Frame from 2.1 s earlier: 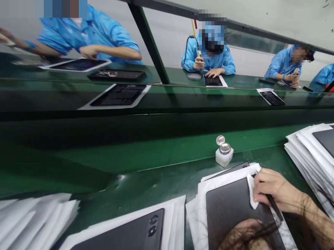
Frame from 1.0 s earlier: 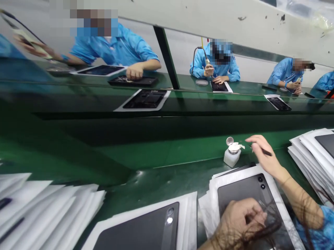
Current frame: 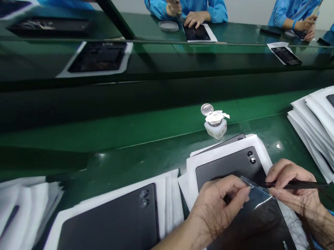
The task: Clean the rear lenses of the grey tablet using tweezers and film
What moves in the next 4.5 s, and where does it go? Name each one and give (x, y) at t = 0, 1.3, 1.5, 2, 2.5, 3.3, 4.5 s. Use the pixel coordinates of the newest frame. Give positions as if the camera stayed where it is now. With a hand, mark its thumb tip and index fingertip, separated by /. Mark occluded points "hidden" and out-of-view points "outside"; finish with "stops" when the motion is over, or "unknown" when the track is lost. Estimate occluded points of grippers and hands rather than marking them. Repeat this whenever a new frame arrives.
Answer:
black tweezers: (295, 185) (279, 157) (279, 158) (279, 158) (291, 172) (296, 186) (275, 151)
clear plastic film: (259, 203) (259, 201) (258, 200) (258, 199) (259, 199) (259, 200) (255, 195)
right hand: (268, 190)/(278, 192) (264, 156)/(272, 159) (263, 157)/(272, 160) (263, 157)/(271, 161) (276, 181)/(284, 176) (275, 198)/(285, 197) (260, 149)/(269, 152)

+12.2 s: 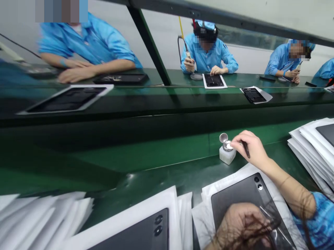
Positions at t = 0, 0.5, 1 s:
black tweezers: (245, 148) (288, 177) (298, 193)
clear plastic film: (270, 219) (262, 213) (265, 214)
left hand: (269, 220)/(264, 230) (255, 198)/(252, 208) (257, 199)/(250, 212)
right hand: (232, 144)/(233, 148) (292, 165)/(276, 178) (282, 204)/(289, 201)

